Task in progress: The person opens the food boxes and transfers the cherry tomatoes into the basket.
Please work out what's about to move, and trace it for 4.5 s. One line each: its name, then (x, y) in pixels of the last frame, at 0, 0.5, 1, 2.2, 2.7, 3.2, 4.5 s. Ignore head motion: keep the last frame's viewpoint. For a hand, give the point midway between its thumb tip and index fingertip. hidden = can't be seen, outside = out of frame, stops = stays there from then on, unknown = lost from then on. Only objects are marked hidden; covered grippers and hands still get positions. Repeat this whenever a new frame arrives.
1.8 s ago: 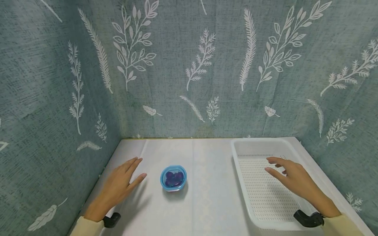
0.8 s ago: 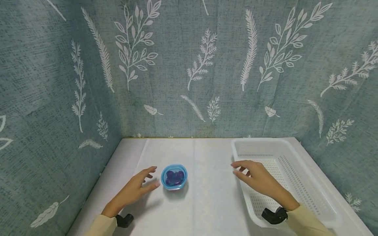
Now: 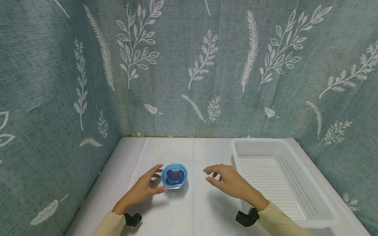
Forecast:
right hand: (200, 174) (187, 182) (181, 185) (177, 184) (174, 188) (174, 185) (172, 180)

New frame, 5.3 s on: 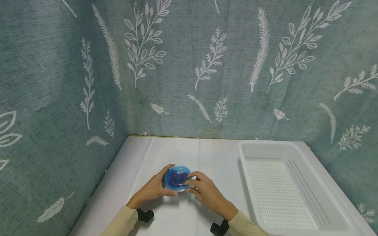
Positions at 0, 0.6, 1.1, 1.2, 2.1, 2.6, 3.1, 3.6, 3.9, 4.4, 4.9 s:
translucent blue plastic lid: (178, 178) (178, 178) (178, 177) (178, 177) (178, 175) (191, 165) (200, 163) (203, 164) stops
right hand: (180, 187) (186, 185) (181, 188) (181, 188) (183, 183) (192, 175) (199, 172) (203, 172) (204, 173) (206, 172) (195, 173)

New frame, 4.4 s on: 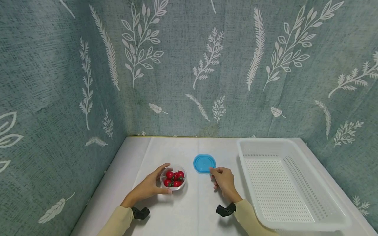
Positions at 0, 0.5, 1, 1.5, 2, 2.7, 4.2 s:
red cherry tomato: (181, 174) (181, 174) (181, 174) (181, 174) (180, 174) (180, 175) (189, 151)
right hand: (205, 170) (195, 171) (182, 174) (173, 173) (172, 175) (174, 179) (183, 154)

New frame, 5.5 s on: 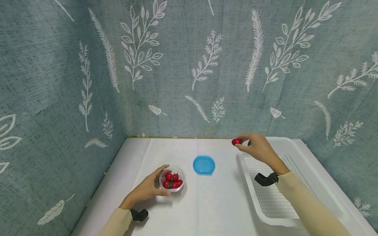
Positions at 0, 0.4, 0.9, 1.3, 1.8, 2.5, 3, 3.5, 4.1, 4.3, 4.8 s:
red cherry tomato: (237, 142) (255, 143) (270, 148) (275, 152) (279, 152) (279, 160) stops
right hand: (231, 143) (249, 144) (264, 149) (270, 154) (274, 154) (274, 154) (260, 147) (241, 146) (217, 154) (208, 158) (190, 168)

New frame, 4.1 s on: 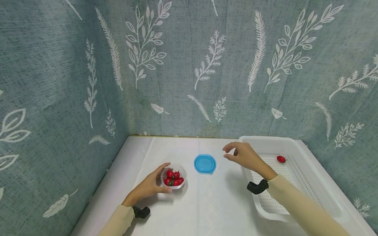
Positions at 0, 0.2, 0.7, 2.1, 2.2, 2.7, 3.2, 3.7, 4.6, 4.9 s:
red cherry tomato with green stem: (177, 182) (177, 182) (177, 182) (177, 182) (177, 182) (175, 182) (175, 181) (175, 181) (187, 165) (200, 157)
right hand: (219, 153) (210, 156) (192, 166) (174, 180) (173, 180) (170, 182) (170, 184) (170, 184) (180, 167) (194, 159)

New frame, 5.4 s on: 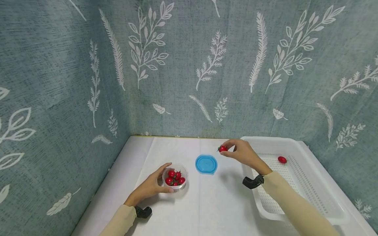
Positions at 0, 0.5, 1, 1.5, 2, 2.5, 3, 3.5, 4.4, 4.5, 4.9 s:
red cherry tomato with green stem: (223, 149) (240, 146) (253, 143) (257, 145) (257, 148) (254, 166) stops
right hand: (215, 151) (233, 147) (245, 143) (251, 146) (251, 151) (253, 150) (243, 144) (227, 146) (198, 157) (195, 159) (183, 166)

